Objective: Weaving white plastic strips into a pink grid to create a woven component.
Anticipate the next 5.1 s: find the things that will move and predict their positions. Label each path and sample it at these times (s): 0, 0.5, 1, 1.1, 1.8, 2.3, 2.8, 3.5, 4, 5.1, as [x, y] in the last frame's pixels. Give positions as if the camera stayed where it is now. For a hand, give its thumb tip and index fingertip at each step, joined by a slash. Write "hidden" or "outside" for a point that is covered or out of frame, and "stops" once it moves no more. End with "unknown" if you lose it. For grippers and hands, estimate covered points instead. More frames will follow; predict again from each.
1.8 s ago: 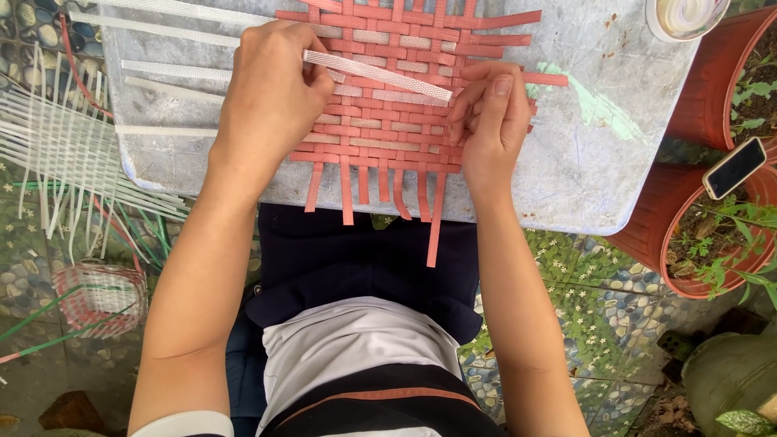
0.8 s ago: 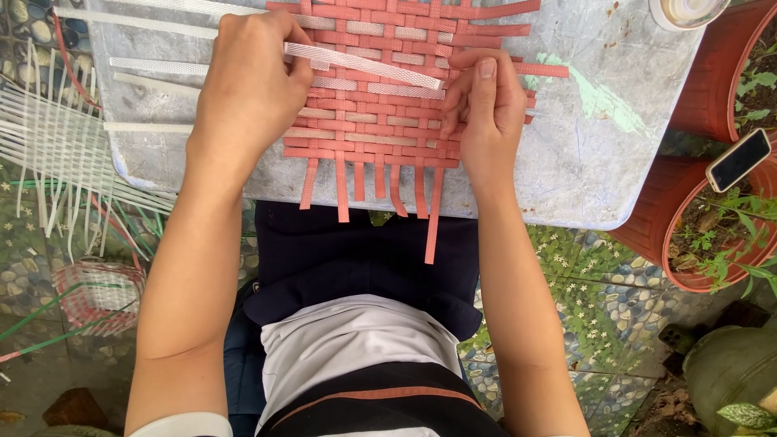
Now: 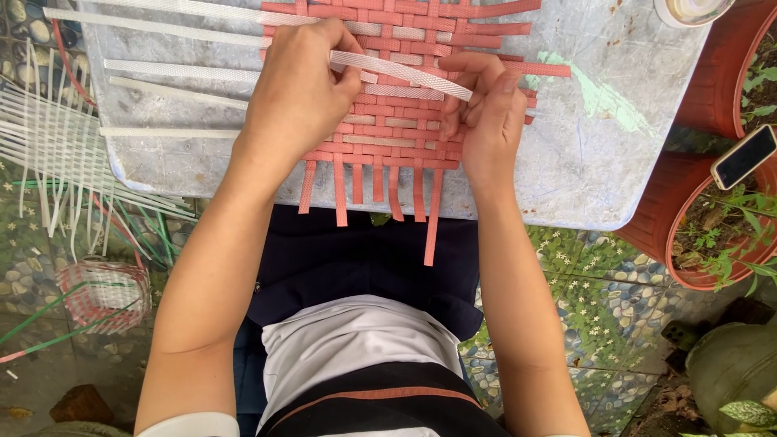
textured white plastic strip: [398, 70] [413, 63] [434, 63] [437, 57] [421, 74] [421, 68] [425, 100] [406, 76] [384, 58] [411, 53]
left hand: [350, 70]/[359, 66] [364, 64]/[358, 62] [391, 75]/[375, 76] [399, 70]/[377, 71] [352, 67]/[366, 55] [363, 59]/[374, 57] [379, 65]/[378, 66] [334, 80]/[334, 82] [301, 34]/[285, 8] [367, 61]/[335, 81]
right hand: [515, 77]/[443, 66] [526, 96]/[439, 70] [524, 82]/[441, 76] [524, 79]/[441, 72] [521, 64]/[440, 73] [526, 63]/[441, 73] [520, 63]/[438, 71] [454, 67]/[445, 90] [454, 86]/[448, 92] [453, 74]/[450, 91]

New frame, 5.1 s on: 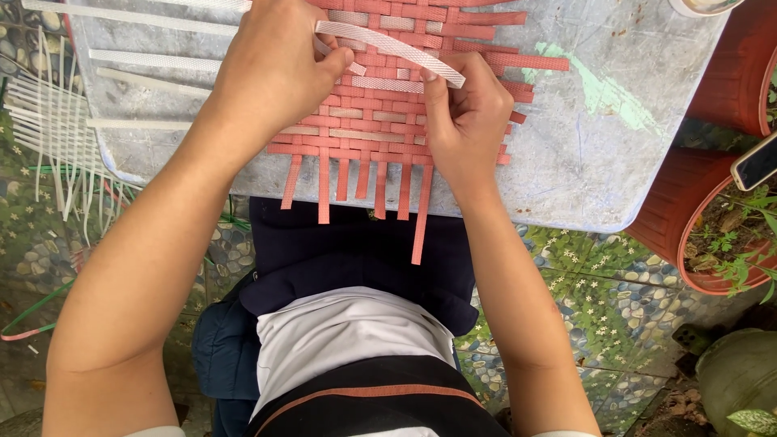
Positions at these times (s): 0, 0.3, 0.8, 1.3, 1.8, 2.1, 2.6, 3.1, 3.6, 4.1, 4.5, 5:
textured white plastic strip: [391, 44] [397, 36] [401, 54] [400, 66] [392, 62] [400, 59] [406, 57] [383, 63] [397, 64] [383, 54] [382, 59] [379, 61]
left hand: [349, 52]/[313, 72] [342, 48]/[352, 17] [351, 50]/[335, 74] [346, 65]/[346, 75] [344, 67]/[346, 81] [346, 60]/[342, 75] [365, 61]/[325, 33] [311, 52]/[301, 69] [337, 59]/[323, 79] [321, 57]/[310, 84] [323, 56]/[298, 81] [320, 53]/[297, 79]
right hand: [432, 66]/[432, 84] [433, 62]/[436, 87] [441, 68]/[440, 76] [435, 57]/[440, 85] [431, 62]/[434, 89] [435, 67]/[434, 88] [435, 73]/[427, 90] [421, 62]/[423, 86] [424, 65]/[425, 84] [426, 69]/[428, 72] [417, 54]/[424, 96] [418, 69]/[416, 76]

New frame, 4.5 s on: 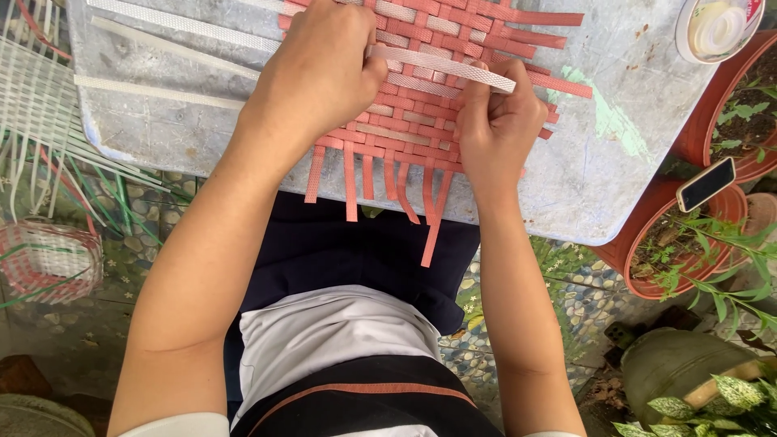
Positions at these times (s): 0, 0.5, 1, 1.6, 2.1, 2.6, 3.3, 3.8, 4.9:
left hand: [368, 50]/[346, 74] [366, 46]/[342, 71] [372, 51]/[350, 73] [364, 56]/[355, 76] [377, 54]/[355, 79] [397, 71]/[383, 92] [419, 73]/[401, 88] [418, 74]/[417, 87] [379, 69]/[375, 79]
right hand: [480, 66]/[478, 108] [477, 80]/[477, 88] [478, 99]/[481, 106] [447, 86]/[472, 81] [431, 73]/[478, 77] [439, 76]/[478, 72] [436, 67]/[483, 72] [437, 69]/[484, 75] [445, 85]/[481, 81]

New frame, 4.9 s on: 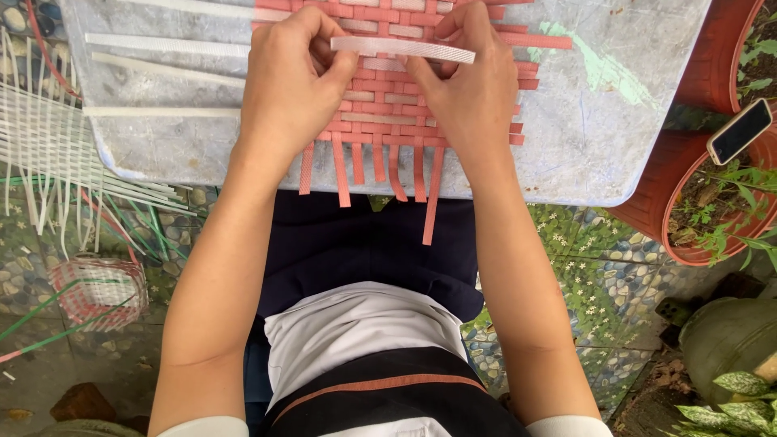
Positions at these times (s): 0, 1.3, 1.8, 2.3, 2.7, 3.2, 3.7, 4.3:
pink woven grid: [381, 53] hidden hidden [397, 14] [375, 73] [375, 87] stops
textured white plastic strip: [403, 47] hidden hidden hidden [388, 33] [404, 68] [402, 77] [402, 77]
long white plastic strip: [194, 6] hidden hidden outside outside [205, 111] stops
left hand: [345, 51]/[342, 60] [348, 233]/[352, 233] [357, 222]/[361, 221] [357, 224]/[359, 224] [353, 223]/[357, 221] [345, 244]/[348, 239] [351, 232]/[351, 228] [366, 241]/[365, 230]

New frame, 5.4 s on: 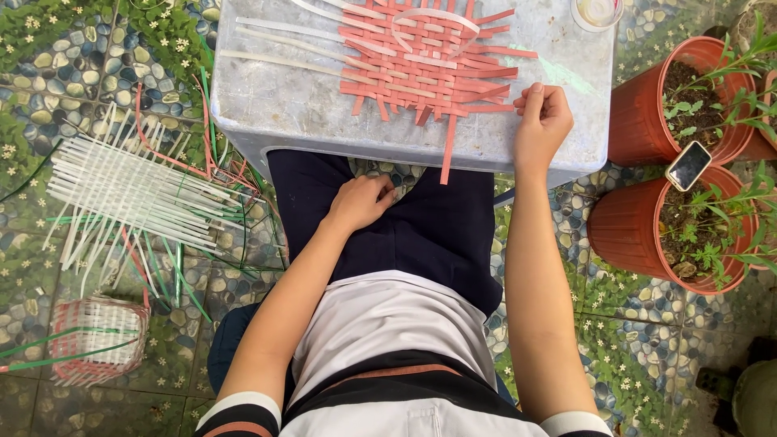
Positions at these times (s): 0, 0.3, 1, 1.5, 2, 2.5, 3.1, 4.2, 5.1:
long white plastic strip: [338, 4] [338, 4] [338, 4] [338, 4] [338, 4] [338, 4] outside outside outside
left hand: [392, 192]/[391, 193] [392, 192]/[391, 194] [392, 193]/[390, 195] [392, 192]/[391, 194] [398, 195]/[395, 196] outside/[242, 1] outside outside [275, 0]/outside
right hand: [539, 83]/[525, 96] [539, 83]/[524, 97] [539, 83]/[524, 97] [539, 84]/[523, 98] [537, 86]/[524, 95] [549, 86]/[544, 89] outside outside outside

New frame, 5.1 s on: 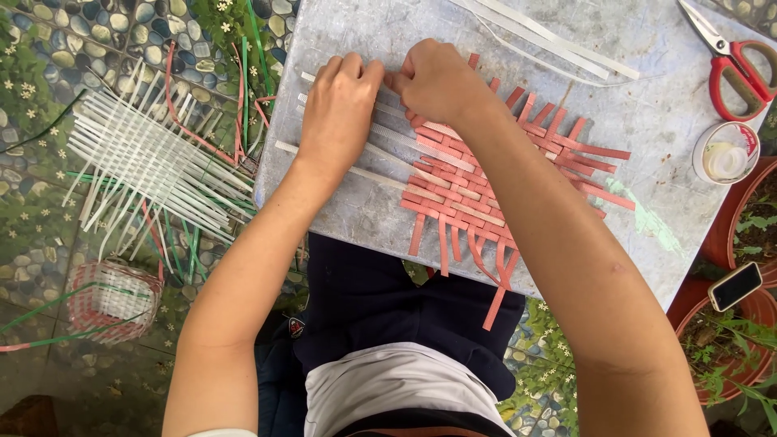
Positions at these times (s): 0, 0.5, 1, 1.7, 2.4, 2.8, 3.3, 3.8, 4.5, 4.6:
textured white plastic strip: [570, 179] [570, 179] [570, 179] [570, 179] [570, 179] [570, 179] [570, 179] [570, 179] [521, 173] [532, 172]
long white plastic strip: [387, 80] [383, 78] [386, 80] [383, 82] [363, 73] [364, 68] [367, 68] [365, 70] [384, 78] [384, 78]
left hand: [354, 89]/[370, 82] [354, 91]/[365, 87] [364, 85]/[367, 84] [357, 100]/[365, 93] [350, 64]/[355, 47] [357, 63]/[343, 46] [357, 44]/[351, 49] [349, 48]/[341, 50] [193, 108]/[212, 97] [205, 134]/[224, 122]
right hand: [388, 77]/[415, 108] [390, 67]/[408, 75] [395, 76]/[407, 83] [390, 79]/[406, 79] [389, 86]/[401, 81] [392, 83]/[397, 83] [385, 82]/[394, 88] [387, 89]/[392, 83] [505, 176]/[548, 203] [509, 169]/[545, 204]

